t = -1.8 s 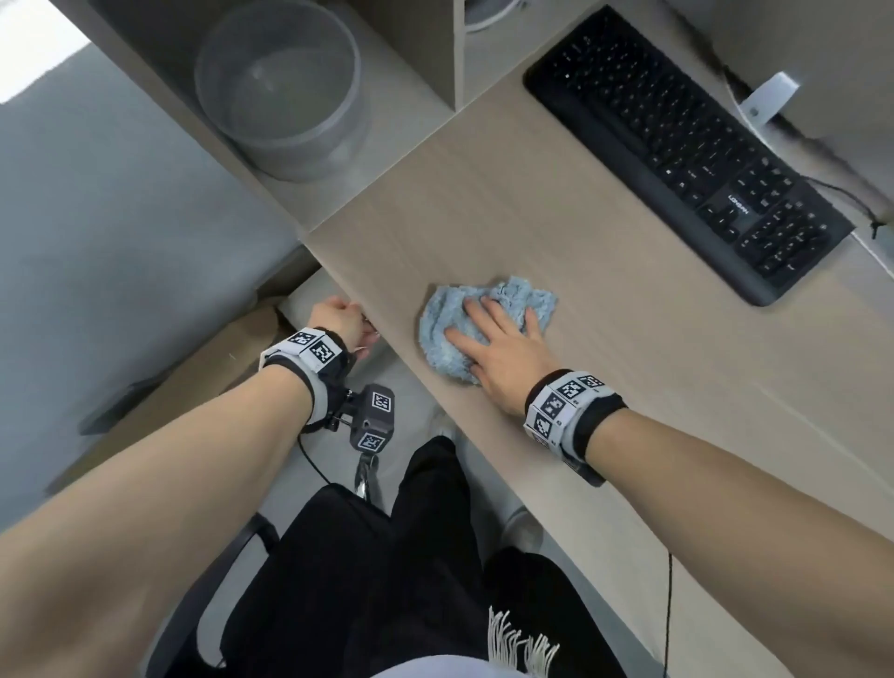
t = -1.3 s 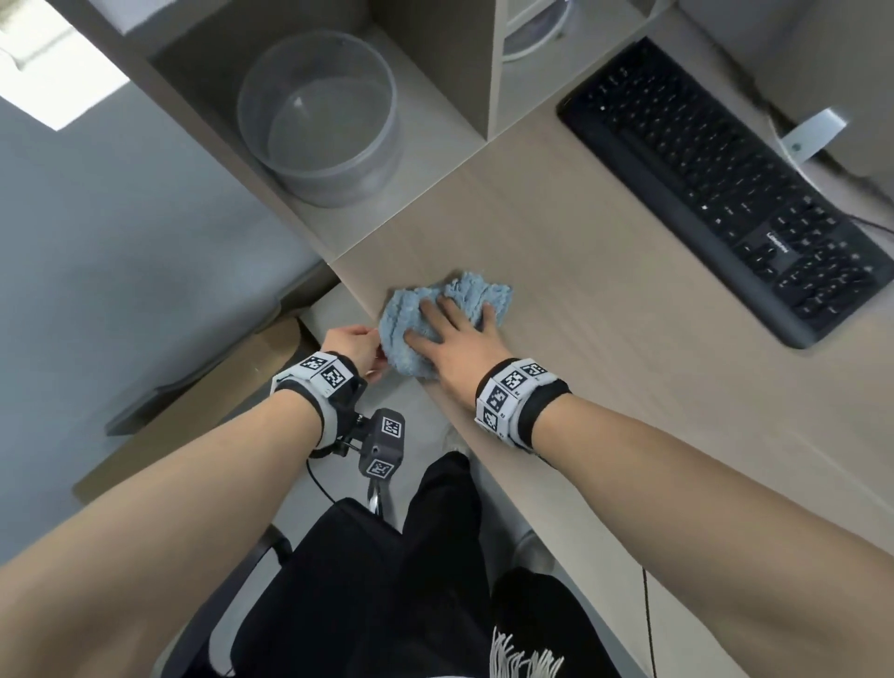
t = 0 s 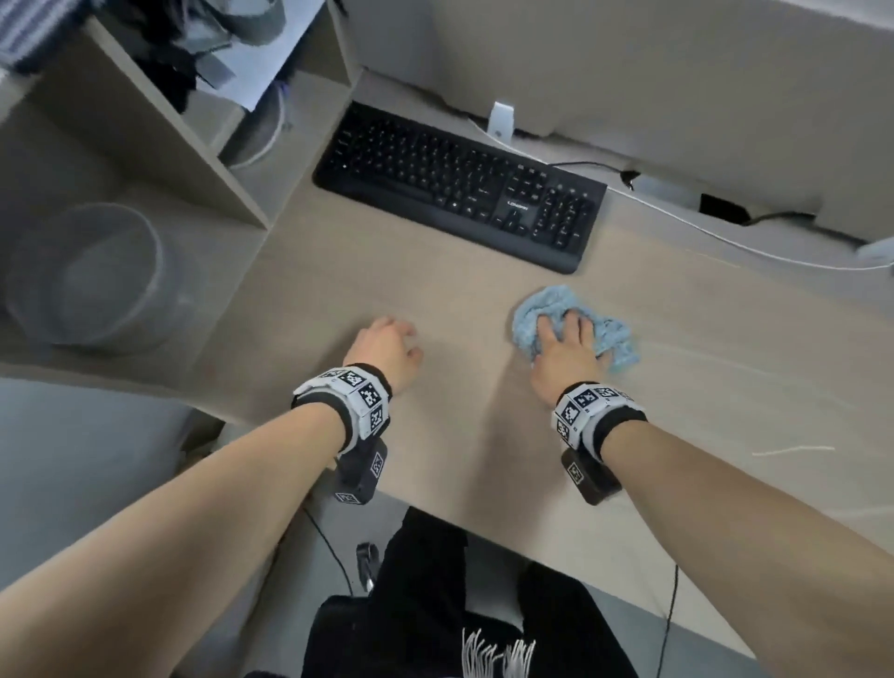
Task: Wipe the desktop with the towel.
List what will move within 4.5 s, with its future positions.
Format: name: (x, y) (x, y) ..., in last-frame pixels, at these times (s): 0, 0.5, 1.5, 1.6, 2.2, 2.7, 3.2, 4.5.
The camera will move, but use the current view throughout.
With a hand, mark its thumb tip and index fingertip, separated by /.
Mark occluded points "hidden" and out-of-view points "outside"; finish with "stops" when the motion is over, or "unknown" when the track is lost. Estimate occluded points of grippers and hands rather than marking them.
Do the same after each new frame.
light blue towel: (570, 327) (656, 341) (727, 371) (790, 399) (818, 459) (733, 456) (642, 479) (616, 471)
left hand: (414, 348)/(412, 334) (511, 318)/(513, 296) (582, 326)/(592, 305) (592, 328)/(606, 307) (595, 349)/(613, 330) (580, 358)/(604, 339) (499, 358)/(531, 348) (446, 333)/(462, 313)
right hand: (538, 361)/(541, 317) (618, 363)/(632, 323) (693, 392)/(702, 356) (748, 406)/(767, 374) (771, 465)/(796, 433) (685, 460)/(711, 431) (590, 479)/(627, 447) (566, 477)/(595, 439)

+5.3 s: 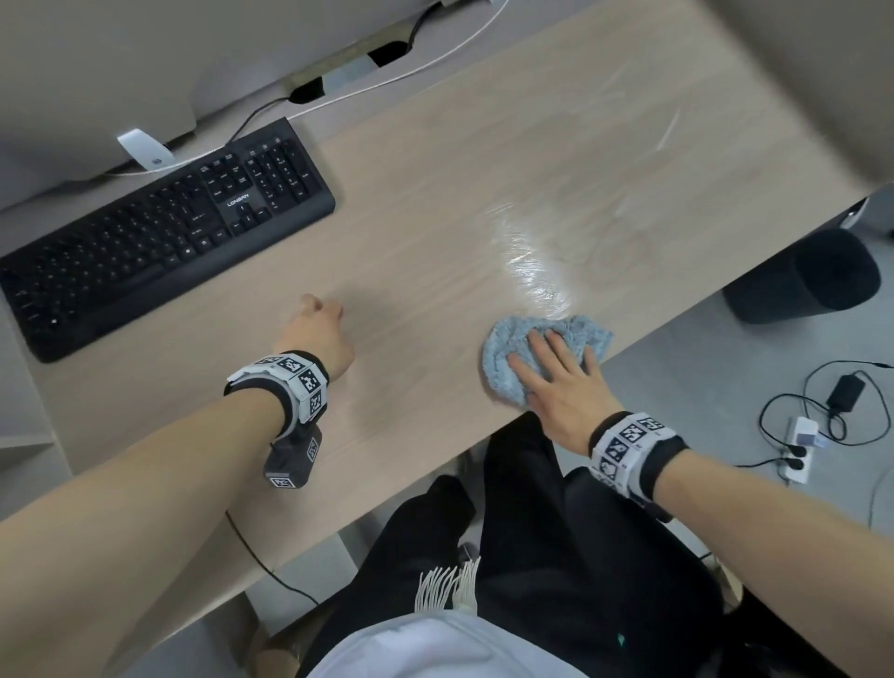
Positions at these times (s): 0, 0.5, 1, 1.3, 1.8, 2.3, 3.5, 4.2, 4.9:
light blue towel: (539, 355) (372, 440) (593, 319) (654, 257) (695, 156) (638, 201) (591, 123) (722, 103) (778, 179)
left hand: (331, 345)/(337, 318) (325, 347)/(338, 320) (395, 296)/(403, 268) (454, 268)/(462, 234) (516, 196)/(514, 167) (523, 188)/(520, 169) (511, 183)/(522, 169) (533, 159)/(540, 146) (584, 185)/(595, 170)
right hand: (532, 401)/(513, 357) (408, 485)/(362, 455) (579, 353)/(567, 314) (633, 283)/(630, 245) (671, 184)/(666, 152) (645, 238)/(620, 203) (592, 157)/(569, 126) (696, 129)/(702, 97) (748, 199)/(755, 171)

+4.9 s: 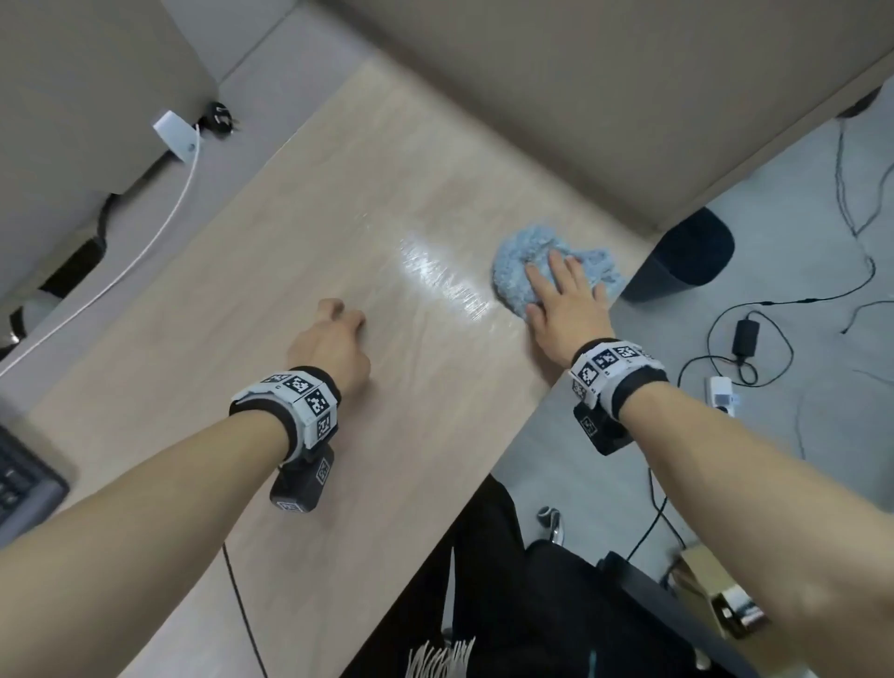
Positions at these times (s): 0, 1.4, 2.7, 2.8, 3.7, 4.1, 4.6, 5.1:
light blue towel: (552, 274) (531, 166) (552, 318) (571, 293) (390, 133) (417, 132) (386, 110) (283, 108)
left hand: (349, 355)/(363, 321) (350, 343)/(362, 317) (351, 351)/(360, 319) (350, 353)/(362, 319) (269, 284)/(259, 264) (253, 283)/(255, 273) (224, 255)/(216, 235) (202, 263)/(206, 243)
right hand: (529, 305)/(529, 266) (512, 204)/(508, 165) (545, 356)/(538, 315) (560, 330)/(556, 288) (392, 178)/(365, 147) (422, 175)/(399, 146) (386, 152)/(371, 119) (296, 145)/(269, 118)

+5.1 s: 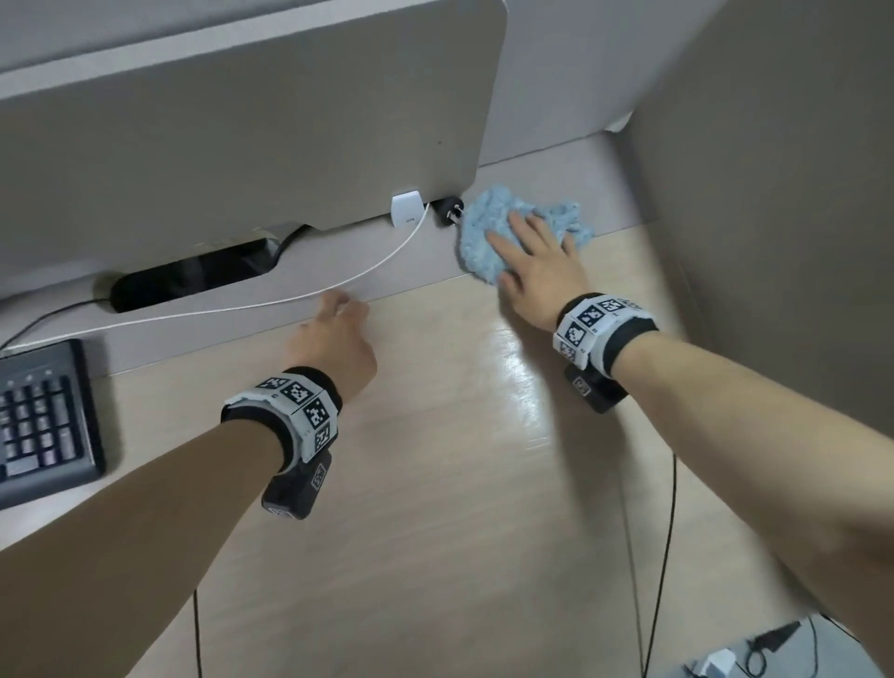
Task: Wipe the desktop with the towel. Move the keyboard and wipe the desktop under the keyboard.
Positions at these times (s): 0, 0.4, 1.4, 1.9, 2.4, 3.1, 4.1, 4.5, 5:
light blue towel: (517, 233) (549, 197) (400, 315) (382, 319) (400, 341) (467, 402) (432, 406) (470, 350) (175, 421)
left hand: (351, 343)/(365, 316) (357, 347)/(367, 317) (246, 413)/(259, 370) (170, 442)/(185, 398) (158, 475)/(183, 421) (161, 488)/(180, 424) (178, 476)/(182, 427) (164, 477)/(181, 418) outside
right hand: (505, 273)/(496, 231) (533, 238)/(524, 196) (388, 358)/(370, 314) (364, 357)/(353, 312) (389, 382)/(376, 337) (435, 432)/(437, 386) (400, 444)/(402, 392) (438, 382)/(444, 334) (178, 484)/(161, 426)

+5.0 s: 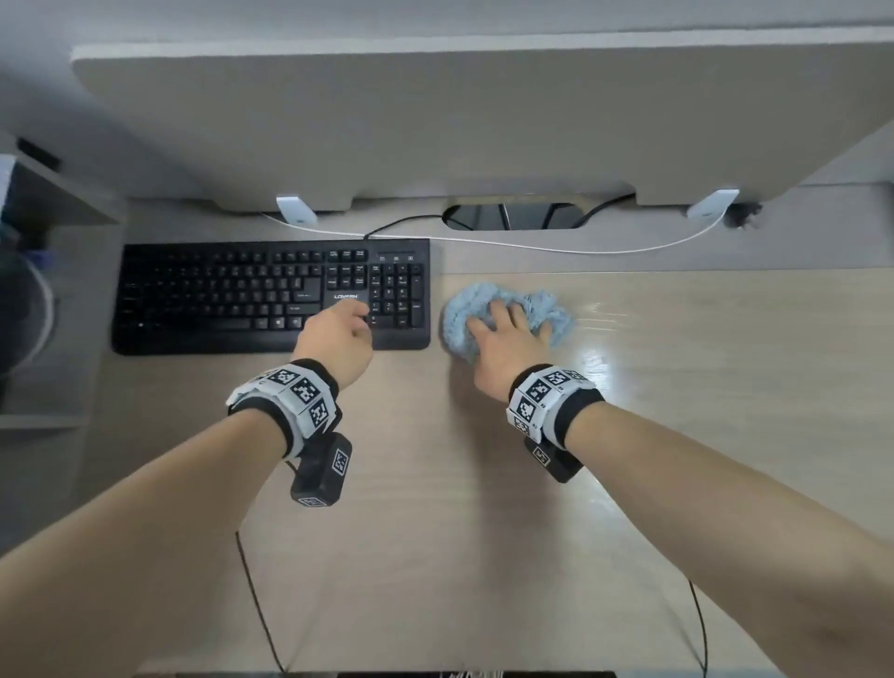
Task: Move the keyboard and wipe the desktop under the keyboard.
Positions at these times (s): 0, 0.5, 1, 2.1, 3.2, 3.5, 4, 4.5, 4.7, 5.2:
light blue towel: (501, 319) (504, 343) (504, 343) (504, 343) (504, 343) (484, 347) (559, 285) (547, 268) (494, 297) (460, 265)
black keyboard: (272, 296) (280, 297) (288, 297) (695, 308) (747, 294) (763, 291) stops
left hand: (354, 322)/(364, 310) (157, 305)/(120, 305) (140, 287)/(116, 317) (636, 279)/(582, 313) (485, 293)/(489, 302) (369, 339)/(357, 321) (347, 342)/(349, 325) (348, 345)/(350, 322) (351, 340)/(351, 322) (308, 330)/(313, 307)
right hand: (483, 371)/(471, 324) (411, 270)/(434, 268) (396, 252)/(414, 268) outside (670, 278)/(683, 254) (500, 348)/(503, 315) (539, 329)/(536, 273) (508, 305)/(512, 264) (470, 336)/(465, 306) (426, 297)/(427, 261)

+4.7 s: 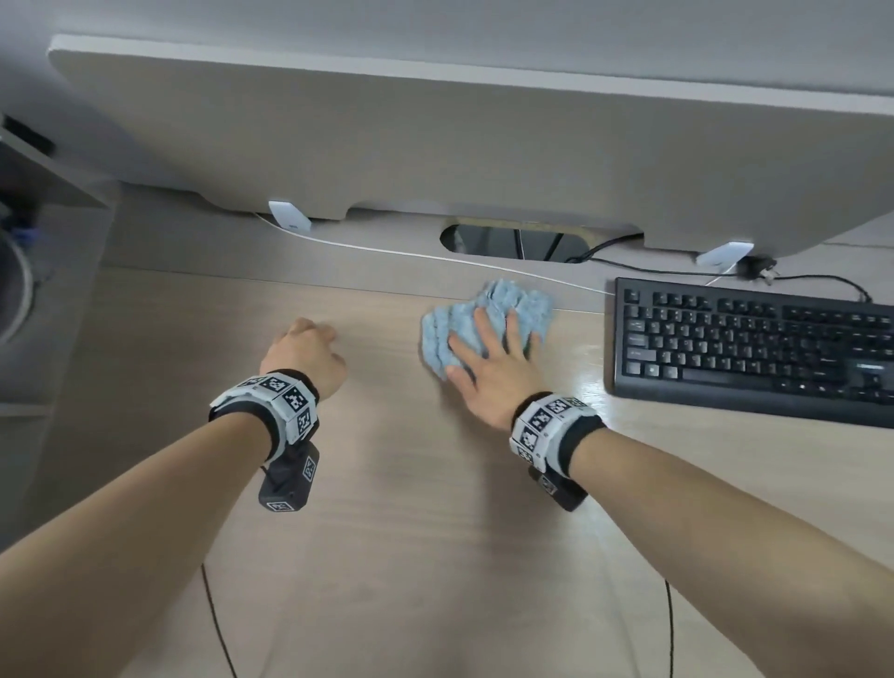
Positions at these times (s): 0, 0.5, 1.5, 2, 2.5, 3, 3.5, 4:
light blue towel: (485, 327) (452, 289) (232, 271) (191, 287) (239, 314) (492, 370) (301, 398) (250, 430)
left hand: (331, 357)/(334, 337) (287, 343)/(297, 317) (94, 367)/(93, 355) (91, 378)/(90, 364) (96, 364)/(92, 352) (215, 370)/(219, 348) (195, 371)/(207, 352) (79, 551)/(80, 524)
right hand: (453, 367)/(453, 334) (414, 319)/(421, 282) (217, 315)/(209, 278) (194, 325)/(177, 298) (227, 362)/(218, 327) (448, 393)/(469, 359) (302, 461)/(269, 404) (264, 466)/(245, 430)

